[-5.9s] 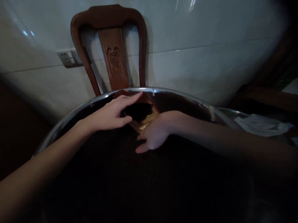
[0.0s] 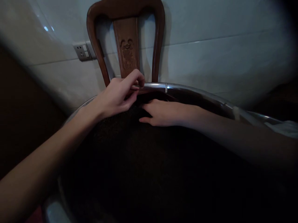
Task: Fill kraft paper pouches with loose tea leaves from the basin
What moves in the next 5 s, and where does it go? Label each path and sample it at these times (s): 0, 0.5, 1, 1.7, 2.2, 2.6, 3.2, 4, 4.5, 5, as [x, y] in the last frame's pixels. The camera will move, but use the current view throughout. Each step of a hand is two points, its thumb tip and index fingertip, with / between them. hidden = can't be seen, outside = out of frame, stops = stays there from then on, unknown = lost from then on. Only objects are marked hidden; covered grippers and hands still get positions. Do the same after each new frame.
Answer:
red kraft paper pouch: [144, 96] [154, 109] [153, 107] [155, 108] [154, 108] [154, 108] [155, 108] [136, 87] [155, 120] [153, 115]
handful of dark tea leaves: hidden hidden hidden hidden hidden hidden [127, 157] [140, 115] [148, 106] [144, 108]
left hand: [138, 95]/[148, 87] [137, 102]/[150, 91] [133, 105]/[152, 88] [135, 102]/[151, 100] [134, 101]/[151, 88] [136, 103]/[153, 87] [136, 103]/[153, 87] [141, 111]/[154, 91] [134, 105]/[154, 94] [136, 103]/[153, 86]
right hand: [140, 122]/[141, 114] [128, 140]/[131, 127] [126, 149]/[132, 133] [130, 173]/[130, 144] unknown

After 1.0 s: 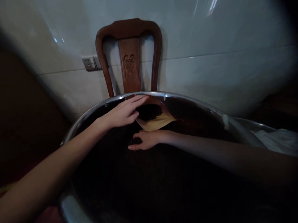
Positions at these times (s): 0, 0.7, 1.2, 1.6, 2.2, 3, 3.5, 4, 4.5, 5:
red kraft paper pouch: [154, 115] [155, 115] [154, 115] [155, 115] [155, 115] [139, 97] [155, 126] [153, 121] [154, 119] [155, 121]
handful of dark tea leaves: hidden hidden hidden hidden [130, 158] [143, 121] [149, 113] [145, 115] hidden hidden
left hand: [136, 112]/[152, 98] [137, 109]/[151, 108] [136, 109]/[152, 99] [138, 110]/[153, 97] [139, 110]/[153, 98] [143, 118]/[154, 101] [137, 112]/[154, 104] [139, 111]/[153, 97] stops
right hand: [129, 152]/[134, 138] [133, 172]/[132, 148] unknown

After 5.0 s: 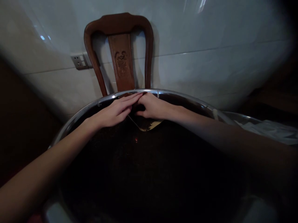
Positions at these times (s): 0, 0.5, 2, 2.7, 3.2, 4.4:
left hand: [131, 109]/[145, 95] [131, 110]/[144, 96] [132, 111]/[146, 97] [131, 113]/[147, 98] stops
right hand: [136, 112]/[132, 111] [135, 119]/[138, 120] [146, 128]/[142, 128] [139, 123]/[140, 125] [139, 119]/[133, 117] [138, 121]/[140, 120]

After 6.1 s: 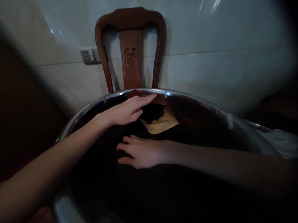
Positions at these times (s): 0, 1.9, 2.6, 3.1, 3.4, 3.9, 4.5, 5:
red kraft paper pouch: [157, 115] [159, 114] [158, 114] [157, 106] [155, 99] [144, 96] [156, 118] [156, 118]
handful of dark tea leaves: hidden hidden [146, 172] [153, 144] [156, 126] [154, 117] [148, 111] hidden
right hand: [120, 163]/[120, 154] [162, 209]/[136, 187] [172, 198]/[145, 189] [180, 174]/[145, 159] [173, 150]/[147, 136] [161, 135]/[147, 124] [151, 117]/[143, 102] [146, 114]/[146, 114]

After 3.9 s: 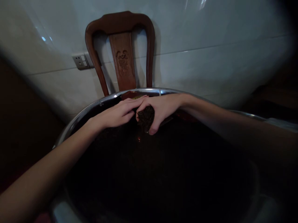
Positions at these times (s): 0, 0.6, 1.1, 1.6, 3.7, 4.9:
red kraft paper pouch: [135, 97] [148, 118] [148, 118] [145, 105] [145, 103] [152, 112]
handful of dark tea leaves: [146, 116] [142, 112] hidden hidden hidden hidden
left hand: [135, 112]/[153, 99] [133, 111]/[151, 93] [133, 110]/[147, 92] [131, 108]/[143, 90] [125, 102]/[144, 85] [140, 114]/[153, 94]
right hand: [152, 134]/[140, 125] [145, 117]/[137, 103] [138, 114]/[140, 114] [140, 129]/[140, 128] [140, 99]/[138, 94] unknown

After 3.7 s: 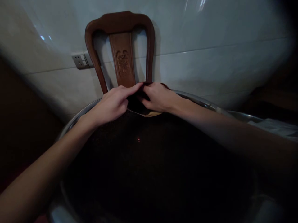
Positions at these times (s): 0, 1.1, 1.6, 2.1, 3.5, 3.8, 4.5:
red kraft paper pouch: [144, 103] [152, 112] [152, 112] [148, 109] [148, 106] stops
left hand: [125, 102]/[144, 85] [140, 114]/[153, 94] [139, 114]/[154, 95] [137, 111]/[149, 92] [133, 105]/[139, 84] stops

